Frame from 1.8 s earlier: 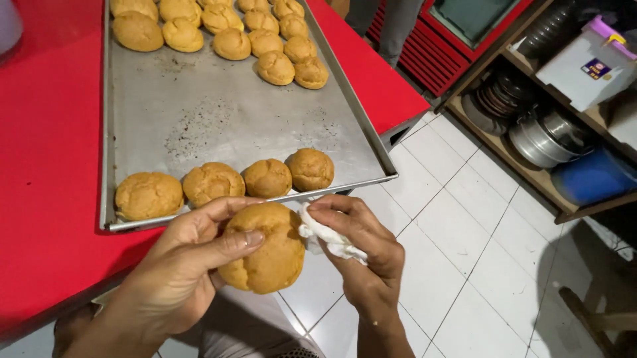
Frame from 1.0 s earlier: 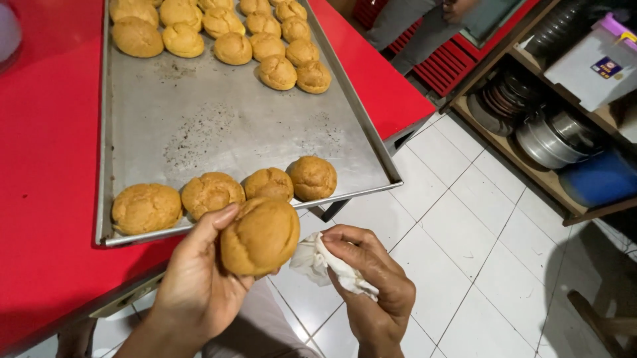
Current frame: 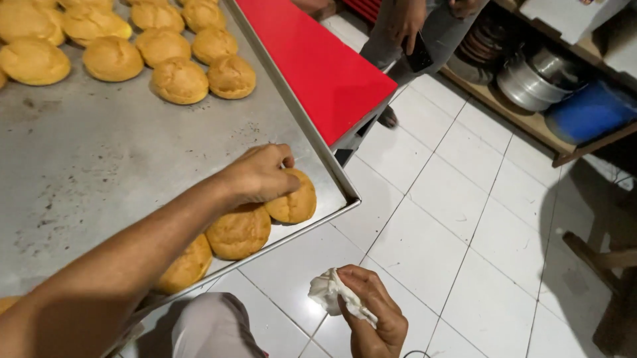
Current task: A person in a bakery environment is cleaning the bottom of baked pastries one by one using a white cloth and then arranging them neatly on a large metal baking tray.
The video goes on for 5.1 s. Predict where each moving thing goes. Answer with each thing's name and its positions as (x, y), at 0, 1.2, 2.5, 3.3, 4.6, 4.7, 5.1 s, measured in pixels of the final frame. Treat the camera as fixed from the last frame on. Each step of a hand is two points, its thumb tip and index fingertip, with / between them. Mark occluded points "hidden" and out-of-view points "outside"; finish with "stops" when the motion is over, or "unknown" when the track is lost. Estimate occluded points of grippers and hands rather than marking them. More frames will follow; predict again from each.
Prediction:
white cloth: (335, 294) (341, 274) outside outside outside outside outside
golden round pastry: (180, 82) (197, 96) outside outside outside outside outside
left hand: (294, 180)/(292, 170) (209, 105)/(189, 79) outside outside outside outside outside
right hand: (342, 301)/(335, 278) (339, 280)/(337, 262) outside outside outside outside outside

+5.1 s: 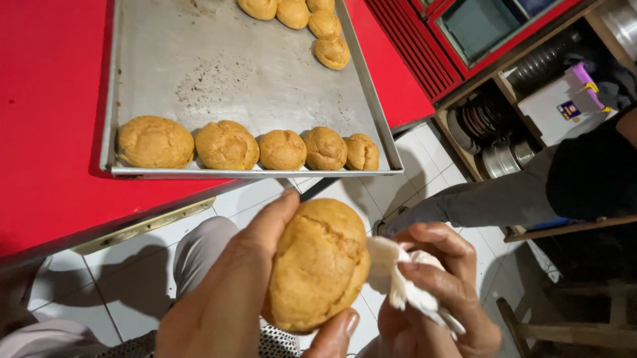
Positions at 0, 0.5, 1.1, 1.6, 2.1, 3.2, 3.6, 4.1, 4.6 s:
white cloth: (410, 281) (387, 316) (382, 310) (399, 296) (409, 291) (299, 251) (352, 233) (386, 228) (387, 224)
golden round pastry: (317, 265) (329, 261) (326, 260) (318, 253) (328, 253) (274, 178) (174, 69) (160, 111) (161, 112)
left hand: (346, 321)/(281, 185) (337, 300)/(298, 182) (330, 309)/(289, 193) (330, 292)/(293, 200) (336, 291)/(330, 217) (260, 162)/(259, 146) (191, 68)/(176, 38) (185, 99)/(181, 96) (194, 96)/(182, 104)
right hand: (385, 274)/(399, 270) (357, 323)/(376, 281) (354, 297)/(357, 283) (385, 304)/(385, 260) (398, 300)/(390, 254) (304, 262)/(303, 226) (345, 241)/(349, 213) (381, 233)/(385, 211) (388, 229)/(393, 213)

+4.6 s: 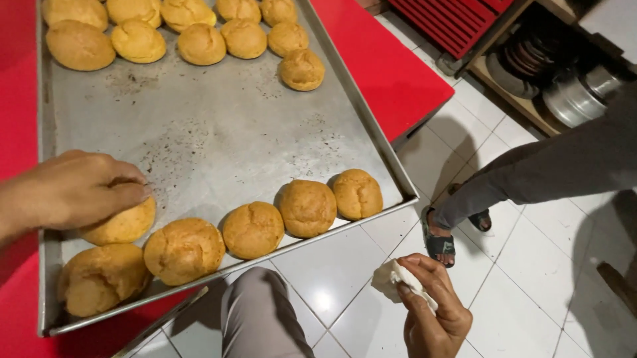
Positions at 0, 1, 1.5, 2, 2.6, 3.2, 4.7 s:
white cloth: (400, 281) (395, 276) (391, 274) (381, 268) outside outside (332, 194)
golden round pastry: (119, 216) (105, 223) stops
golden round pastry: (80, 46) (80, 46) (89, 60) (118, 59) (191, 338) (193, 354) (163, 193)
left hand: (147, 189)/(145, 193) (125, 51)/(62, 41) (115, 57)/(75, 53) (142, 90)/(117, 41) (188, 344)/(208, 259) (169, 339)/(194, 277) (182, 214)/(192, 184)
right hand: (403, 288)/(406, 264) (394, 277)/(390, 264) (392, 278)/(384, 259) (380, 273)/(372, 253) outside outside (335, 195)/(327, 169)

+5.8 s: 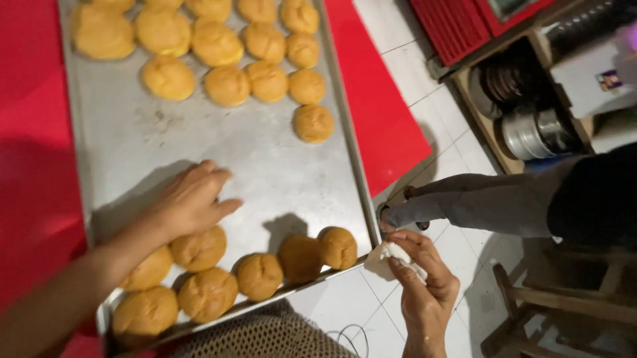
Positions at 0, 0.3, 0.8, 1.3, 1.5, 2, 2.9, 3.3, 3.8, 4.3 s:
white cloth: (392, 259) (427, 266) (461, 232) (448, 209) (466, 211) (445, 229) (430, 251) (408, 248) (404, 248) (401, 230)
golden round pastry: (314, 123) (314, 124) (393, 146) (434, 188) (422, 179) (446, 169) (281, 199) (264, 235) (259, 232) (259, 232)
golden round pastry: (168, 78) (168, 78) (168, 78) (168, 78) (168, 78) (168, 78) (168, 78) (168, 78) (168, 83) (235, 109)
left hand: (243, 203)/(233, 182) (320, 119)/(285, 117) (362, 176)/(353, 127) (378, 224)/(374, 131) (367, 178)/(358, 143) (385, 145)/(377, 143) (271, 200)/(262, 174) (257, 229)/(256, 208) (178, 79)/(135, 82) (235, 120)/(215, 91)
right hand: (392, 262)/(393, 244) (428, 266)/(426, 250) (456, 233)/(453, 218) (458, 218)/(447, 189) (460, 212)/(460, 190) (453, 239)/(458, 213) (430, 253)/(425, 235) (409, 250)/(405, 233) (405, 248)/(397, 234) (402, 231)/(396, 213)

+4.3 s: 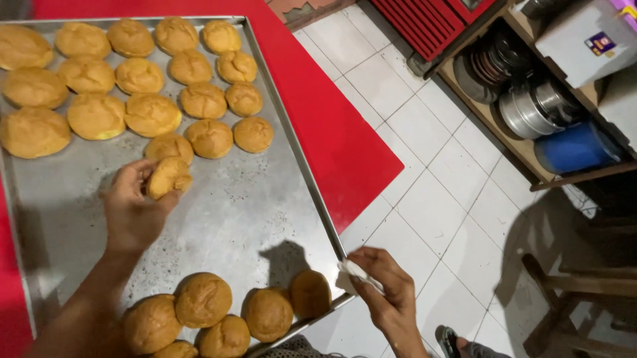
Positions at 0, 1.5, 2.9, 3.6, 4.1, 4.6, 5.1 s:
white cloth: (354, 276) (378, 305) (379, 287) (366, 297) (371, 298) (374, 287) (335, 261)
golden round pastry: (168, 179) (340, 261) (264, 246) (254, 278) (248, 276) stops
golden round pastry: (169, 148) (169, 148) (169, 148) (169, 148) (166, 151) (207, 175) (282, 259)
left hand: (177, 185)/(152, 161) (316, 263)/(323, 229) (260, 266)/(248, 227) (246, 281)/(250, 253) (170, 142)/(131, 152) (218, 188)/(186, 162) (284, 283)/(275, 215)
right hand: (356, 277)/(346, 258) (381, 310)/(376, 282) (384, 295)/(373, 271) (368, 301)/(360, 282) (374, 300)/(364, 282) (376, 289)/(364, 272) (353, 273)/(328, 245)

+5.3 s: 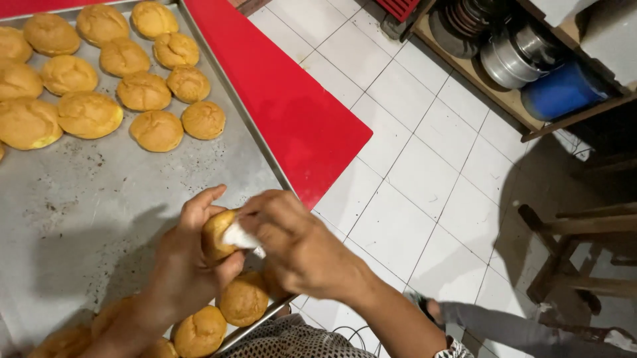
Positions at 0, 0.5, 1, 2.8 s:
white cloth: (244, 237) (294, 215) (327, 231) (331, 247)
golden round pastry: (221, 236) (254, 225) (262, 227) (277, 234)
left hand: (242, 258)/(223, 192) (235, 206)/(261, 212) (262, 228)/(256, 204) (251, 250)/(252, 259)
right hand: (276, 244)/(248, 220) (287, 224)/(280, 202) (328, 231)/(321, 213) (338, 244)/(333, 238)

